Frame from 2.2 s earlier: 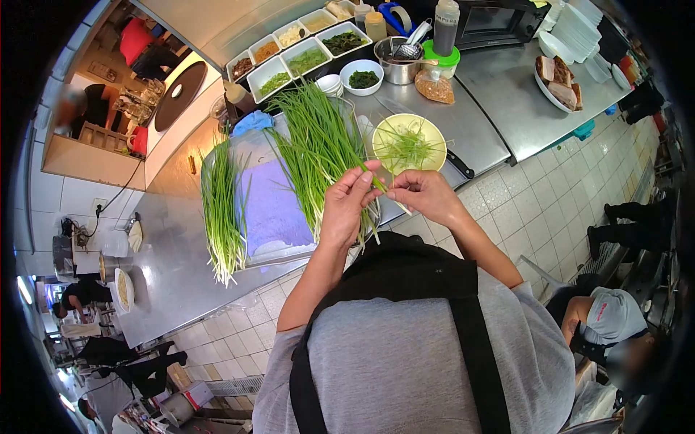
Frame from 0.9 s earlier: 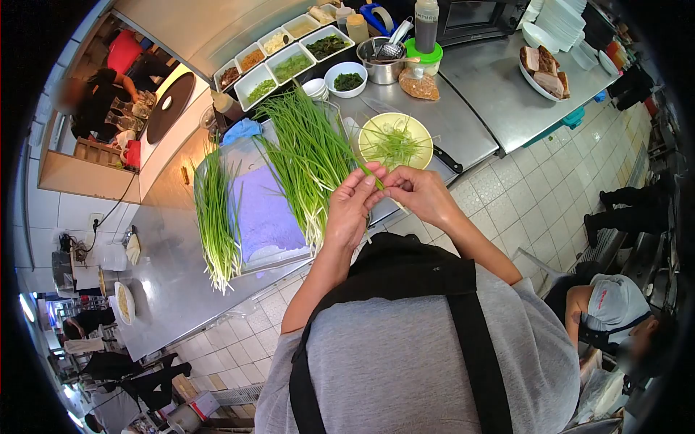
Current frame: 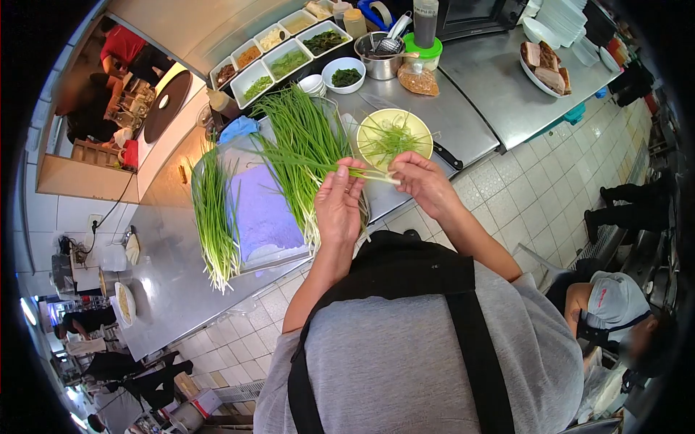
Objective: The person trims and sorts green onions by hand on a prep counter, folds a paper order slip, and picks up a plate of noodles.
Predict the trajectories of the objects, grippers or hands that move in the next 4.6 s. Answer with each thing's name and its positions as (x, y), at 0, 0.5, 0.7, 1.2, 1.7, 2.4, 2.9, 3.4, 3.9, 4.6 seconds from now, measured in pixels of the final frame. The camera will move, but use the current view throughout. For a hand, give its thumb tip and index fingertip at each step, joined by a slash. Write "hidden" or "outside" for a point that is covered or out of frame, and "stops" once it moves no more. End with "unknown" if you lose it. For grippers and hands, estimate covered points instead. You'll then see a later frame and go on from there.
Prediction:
green onion: (331, 168) (306, 180) (323, 193) (341, 189) (196, 233) hidden hidden hidden hidden hidden
thin green onion: hidden hidden hidden hidden hidden (321, 172) (322, 185) (326, 186) (217, 229) hidden
left hand: (341, 170)/(348, 162) (309, 180)/(317, 172) (328, 189)/(338, 183) (341, 207)/(349, 201) (194, 240)/(191, 236) (261, 218)/(258, 209) (310, 185)/(316, 177) (316, 178)/(317, 170) (216, 226)/(213, 220) (314, 207)/(310, 204)
right hand: (399, 163)/(396, 164) (410, 130)/(407, 129) (405, 132)/(398, 120) (395, 145)/(387, 137) (370, 167)/(363, 161) (324, 165)/(328, 162) (329, 170)/(332, 170) (336, 200)/(342, 191) (370, 180)/(374, 177) (378, 191)/(372, 188)

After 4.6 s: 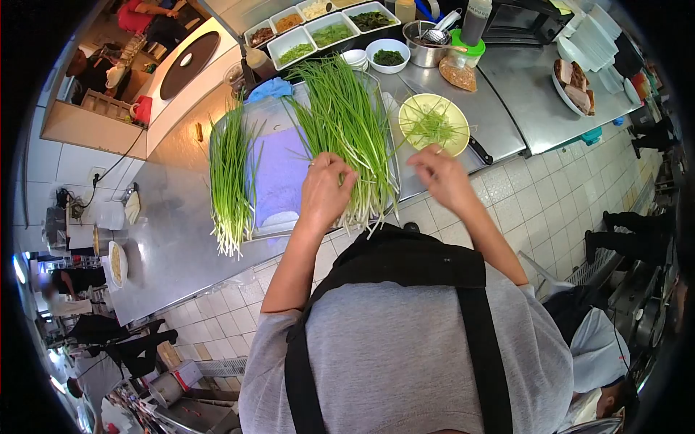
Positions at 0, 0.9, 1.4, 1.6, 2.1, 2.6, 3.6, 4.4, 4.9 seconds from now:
green onion: hidden hidden (352, 152) (354, 157) (368, 156) (366, 156) (343, 152) (333, 165) (268, 183)
left hand: (353, 174)/(347, 171) (361, 184)/(351, 195) (341, 171)/(339, 162) (335, 156)/(341, 155) (359, 146)/(361, 142) (361, 153)/(363, 149) (349, 154)/(349, 147) (333, 167)/(338, 158) (268, 178)/(275, 172)
right hand: (419, 169)/(414, 164) (399, 200)/(398, 195) (366, 166)/(372, 159) (375, 171)/(381, 167) (382, 168)/(387, 165) (384, 162)/(386, 165) (426, 139)/(421, 141) (456, 128)/(454, 118) (431, 129)/(427, 125)

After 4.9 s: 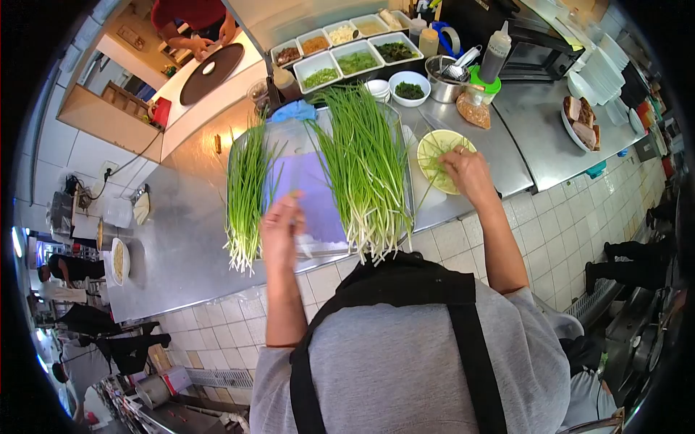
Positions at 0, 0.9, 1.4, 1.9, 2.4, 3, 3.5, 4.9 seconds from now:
green onion: hidden (387, 173) (392, 174) (394, 166) (391, 176) (388, 186) (396, 197) (388, 205)
left hand: (292, 202)/(299, 196) (387, 215)/(382, 194) (380, 176)/(382, 172) (399, 167)/(400, 160) (394, 174)/(397, 166) (381, 200)/(393, 200) (376, 218)/(387, 221) (368, 220)/(375, 227)
right hand: (448, 166)/(445, 162) (393, 176)/(404, 176) (408, 175)/(407, 180) (416, 199)/(415, 204) (420, 201)/(417, 208) (445, 167)/(440, 163) (443, 140)/(434, 138) (432, 181)/(430, 177)

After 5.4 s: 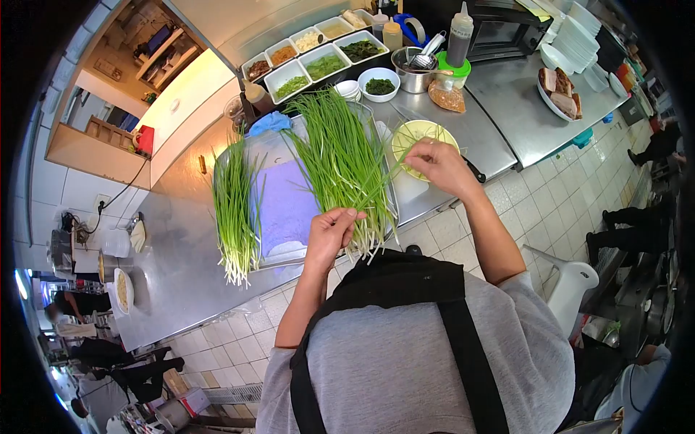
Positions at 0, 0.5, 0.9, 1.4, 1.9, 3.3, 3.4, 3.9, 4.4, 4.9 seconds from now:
green onion: (371, 197) (368, 202) (339, 212) (222, 216) hidden hidden hidden hidden hidden hidden
thin green onion: hidden hidden hidden hidden (327, 187) (338, 187) (339, 187) (335, 186) (311, 183) (317, 183)
left hand: (353, 211)/(360, 219) (355, 212)/(363, 218) (325, 222)/(333, 226) (221, 222)/(214, 222) (324, 204)/(327, 194) (339, 195)/(343, 191) (339, 195)/(344, 192) (331, 191)/(338, 185) (306, 186)/(310, 182) (307, 181)/(312, 178)
right hand: (410, 163)/(409, 158) (391, 185)/(391, 182) (432, 142)/(435, 138) (434, 149)/(434, 145) (335, 182)/(338, 178) (342, 182)/(343, 181) (344, 183)/(344, 182) (342, 187)/(344, 186) (358, 178)/(359, 178) (395, 166)/(393, 167)

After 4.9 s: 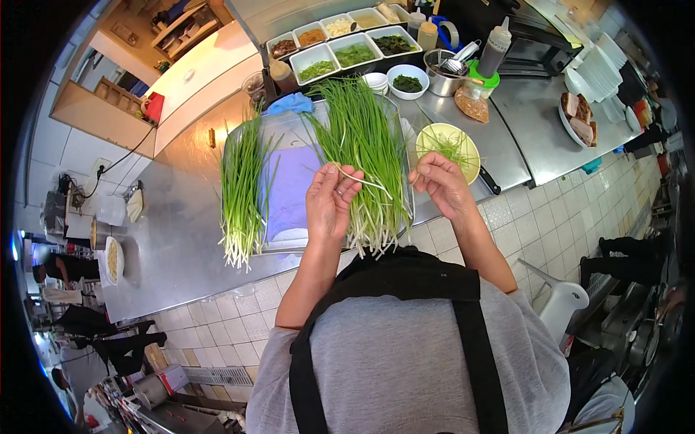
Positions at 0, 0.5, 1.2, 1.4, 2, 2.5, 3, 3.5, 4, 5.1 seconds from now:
thin green onion: (341, 171) (226, 194) hidden hidden hidden hidden hidden hidden hidden hidden
green onion: hidden hidden (407, 187) (406, 187) (358, 167) (350, 163) (351, 163) (273, 187) (223, 191) hidden
left hand: (331, 168)/(336, 166) (221, 197)/(217, 193) (401, 181)/(408, 180) (401, 173)/(407, 172) (342, 161)/(347, 155) (355, 166)/(360, 162) (359, 170)/(362, 167) (264, 173)/(270, 168) (224, 194)/(217, 197) (356, 192)/(361, 181)
right hand: (424, 166)/(422, 168) (432, 169)/(435, 166) (418, 211)/(419, 211) (420, 211)/(419, 211) (433, 193)/(429, 195) (454, 155)/(456, 148) (394, 185)/(400, 184) (393, 209)/(393, 206) (403, 205)/(403, 203) (375, 161)/(378, 160)

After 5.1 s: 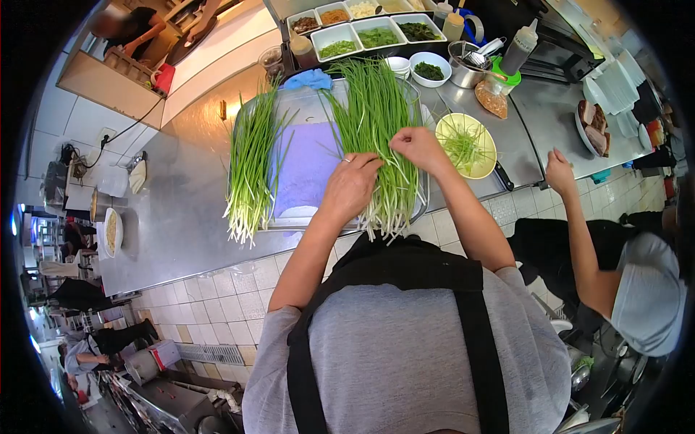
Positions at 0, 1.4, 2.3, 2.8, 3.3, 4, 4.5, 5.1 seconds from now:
green onion: (388, 152) (386, 150) (398, 165) (385, 174) (390, 188) (387, 196) (380, 200) (240, 161)
left hand: (373, 173)/(380, 162) (394, 157)/(399, 157) (403, 170)/(409, 168) (389, 185)/(393, 173) (386, 206)/(392, 194) (381, 208)/(388, 200) (369, 200)/(382, 206) (240, 161)/(235, 162)
right hand: (394, 144)/(396, 143) (451, 189)/(447, 192) (426, 186)/(423, 187) (448, 154)/(448, 148) (405, 187)/(389, 169) (403, 180)/(390, 169) (393, 188)/(392, 187) (469, 143)/(467, 135)

